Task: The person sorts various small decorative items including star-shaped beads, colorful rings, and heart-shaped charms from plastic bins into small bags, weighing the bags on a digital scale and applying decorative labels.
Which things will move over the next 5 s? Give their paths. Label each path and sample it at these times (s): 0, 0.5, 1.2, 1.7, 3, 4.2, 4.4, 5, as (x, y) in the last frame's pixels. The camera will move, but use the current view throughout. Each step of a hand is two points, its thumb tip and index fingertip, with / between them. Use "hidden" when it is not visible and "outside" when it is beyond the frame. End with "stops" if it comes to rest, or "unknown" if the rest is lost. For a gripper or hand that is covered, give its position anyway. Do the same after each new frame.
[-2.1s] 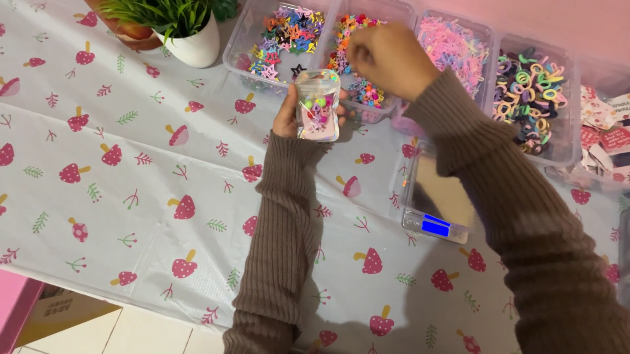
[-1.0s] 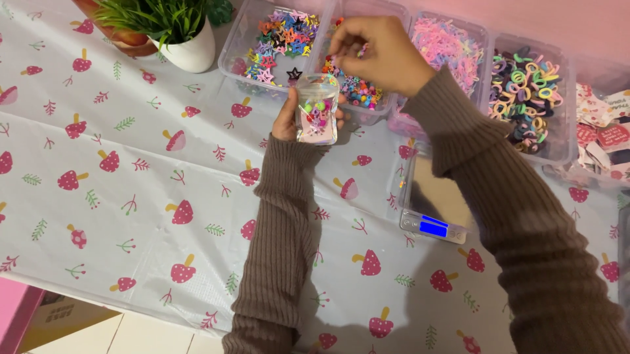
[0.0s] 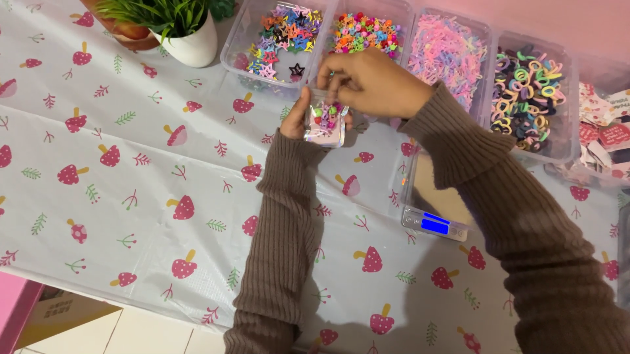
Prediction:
holographic pouch with colorful beads: (326, 118) (330, 124) (425, 166) (452, 175) (472, 171) (472, 178) (558, 179) outside
small red bead clip: (318, 120) (316, 127) (412, 166) (438, 181) (457, 175) (450, 187) (528, 188) hidden
left hand: (305, 87)/(344, 95) (311, 88)/(352, 99) (426, 137)/(444, 111) (424, 152)/(438, 167) (456, 149)/(431, 175) (463, 156)/(455, 162) (348, 109)/(352, 104) (293, 93)/(300, 93)
right hand: (337, 94)/(323, 92) (335, 110)/(326, 97) (448, 155)/(427, 128) (491, 173)/(482, 120) (515, 154)/(552, 117) (491, 159)/(493, 163) (579, 154)/(576, 166) outside

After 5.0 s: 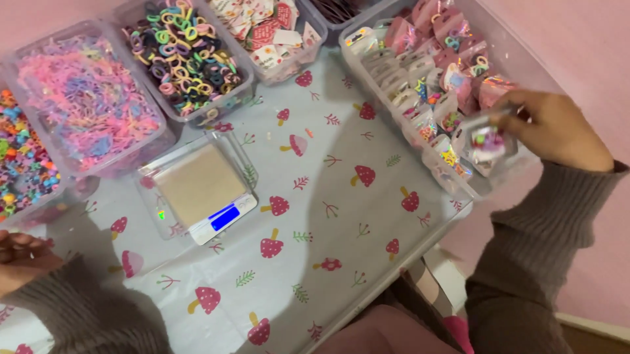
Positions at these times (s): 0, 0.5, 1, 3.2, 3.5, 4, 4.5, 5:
holographic pouch with colorful beads: (487, 141) (472, 157) (443, 138) hidden hidden hidden hidden hidden
holographic zip pouch: hidden hidden hidden hidden (75, 154) (95, 217) (99, 203) (68, 194)
left hand: outside/(5, 236) (63, 252)/(28, 239) outside/(13, 239) (31, 220)/(52, 217) (43, 217)/(56, 183) (73, 204)/(87, 155) (127, 205)/(83, 161) (127, 195)/(22, 170)
right hand: (497, 118)/(490, 119) (469, 169)/(482, 127) (446, 159)/(447, 112) unknown

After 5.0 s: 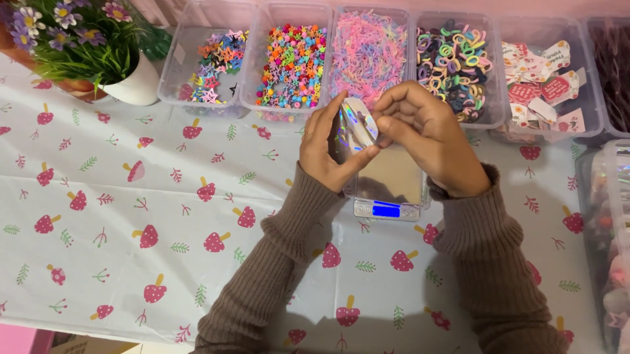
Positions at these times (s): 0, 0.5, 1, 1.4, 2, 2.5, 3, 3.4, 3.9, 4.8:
holographic zip pouch: (355, 128) (355, 133) (341, 147) (346, 159) (349, 165) (348, 166) (367, 109) (354, 103) (343, 120) (350, 123)
left hand: (377, 153)/(343, 94) (368, 152)/(351, 99) (319, 117)/(367, 106) (339, 123)/(370, 121) (351, 138)/(377, 133) (343, 136)/(345, 145) (351, 130)/(354, 123) (353, 136)/(346, 137) (352, 142)/(343, 150) (367, 146)/(353, 123)
right hand: (382, 121)/(377, 104) (377, 119)/(372, 100) (362, 128)/(352, 116) (367, 137)/(364, 133) (364, 140)/(362, 138) (360, 144)/(360, 144) (360, 122)/(382, 105) (347, 130)/(354, 114) (354, 132)/(350, 122) (367, 126)/(367, 116)

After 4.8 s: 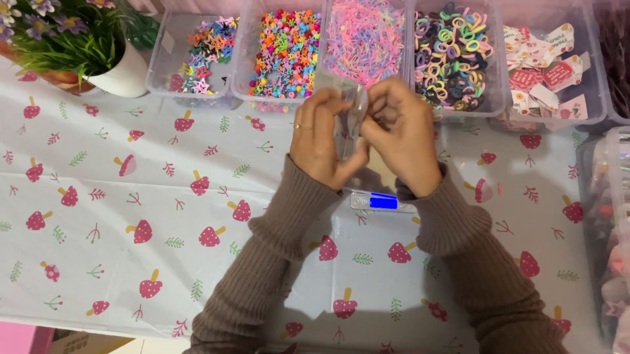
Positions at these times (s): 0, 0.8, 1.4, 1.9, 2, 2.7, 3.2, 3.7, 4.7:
holographic zip pouch: (346, 113) (334, 150) (349, 174) (332, 152) (326, 149) (310, 149) (316, 145) (317, 155) (314, 151)
red thank-you card: hidden hidden hidden hidden hidden (529, 80) (414, 60) (317, 140) (316, 155)
left hand: (364, 136)/(349, 113) (346, 149)/(355, 121) (347, 140)/(364, 160) (311, 137)/(353, 130) (305, 135)/(347, 130) (289, 134)/(332, 131) (295, 131)/(336, 129) (302, 132)/(336, 130) (301, 130)/(322, 124)
right hand: (364, 116)/(364, 105) (350, 145)/(345, 141) (360, 146)/(362, 150) (453, 78)/(449, 76) (502, 54)/(499, 52) (535, 84)/(533, 68) (427, 45)/(430, 36) (316, 123)/(306, 123) (314, 144)/(304, 134)

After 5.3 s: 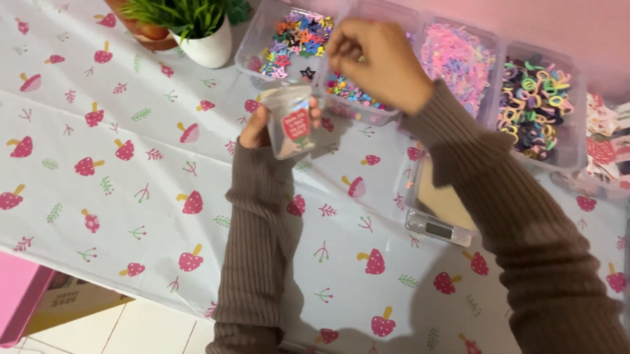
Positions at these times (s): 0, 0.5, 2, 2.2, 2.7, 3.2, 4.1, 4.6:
holographic zip pouch: (291, 121) (263, 111) (285, 116) (298, 119) (318, 131) (335, 137) (332, 129) (331, 126)
red thank-you card: (296, 127) (269, 117) (289, 122) (302, 125) (322, 139) (338, 144) (331, 137) (330, 134)
black star hair clip: (308, 73) (308, 73) (296, 40) (309, 62) (327, 117) (343, 125) (337, 129) (335, 129)
left hand: (264, 106)/(311, 90) (231, 103)/(275, 80) (258, 104)/(302, 92) (275, 105)/(319, 98) (310, 111)/(343, 111) (329, 112)/(358, 123) (321, 109)/(352, 119) (314, 103)/(356, 109)
right hand: (339, 60)/(329, 59) (311, 38)/(299, 24) (298, 38)/(295, 40) (309, 61)/(304, 54) (335, 110)/(325, 103) (356, 126)/(350, 119) (350, 117)/(336, 115) (393, 102)/(387, 92)

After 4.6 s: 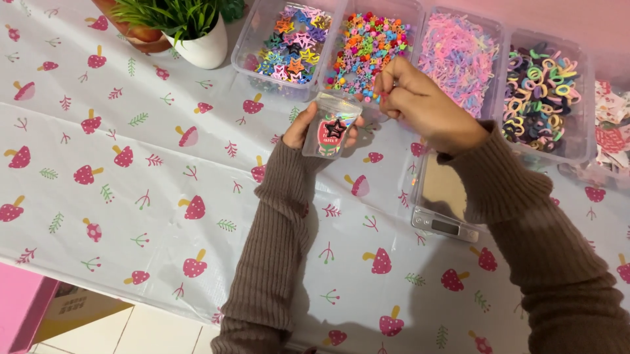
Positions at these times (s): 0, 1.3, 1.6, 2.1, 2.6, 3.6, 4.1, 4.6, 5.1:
holographic zip pouch: (331, 126) (341, 139) (333, 134) (291, 114) (253, 102) (259, 101) (295, 110) (307, 121) (313, 123)
red thank-you card: (330, 134) (341, 146) (335, 140) (293, 115) (258, 105) (264, 104) (296, 115) (309, 123) (314, 125)
black star hair clip: (335, 129) (342, 149) (335, 147) (297, 126) (266, 114) (270, 114) (300, 126) (309, 133) (310, 134)
coral pink star hair clip: (385, 95) (348, 132) (338, 133) (294, 110) (257, 99) (263, 98) (297, 109) (310, 118) (315, 122)
light pink star hair clip: hidden hidden hidden hidden hidden (269, 25) (303, 69) (315, 92) (324, 103)
left hand: (313, 104)/(356, 107) (332, 120)/(364, 124) (329, 116)/(352, 117) (269, 101)/(312, 80) (220, 96)/(267, 72) (229, 93)/(272, 72) (273, 95)/(315, 83) (293, 105)/(328, 96) (305, 107)/(332, 102)
right hand: (394, 101)/(387, 90) (358, 112)/(348, 116) (350, 123)/(345, 123) (343, 58)/(330, 61) (291, 71)/(275, 60) (280, 34)/(281, 30) (312, 62)/(309, 61) (327, 86)/(322, 88) (335, 103)/(325, 103)

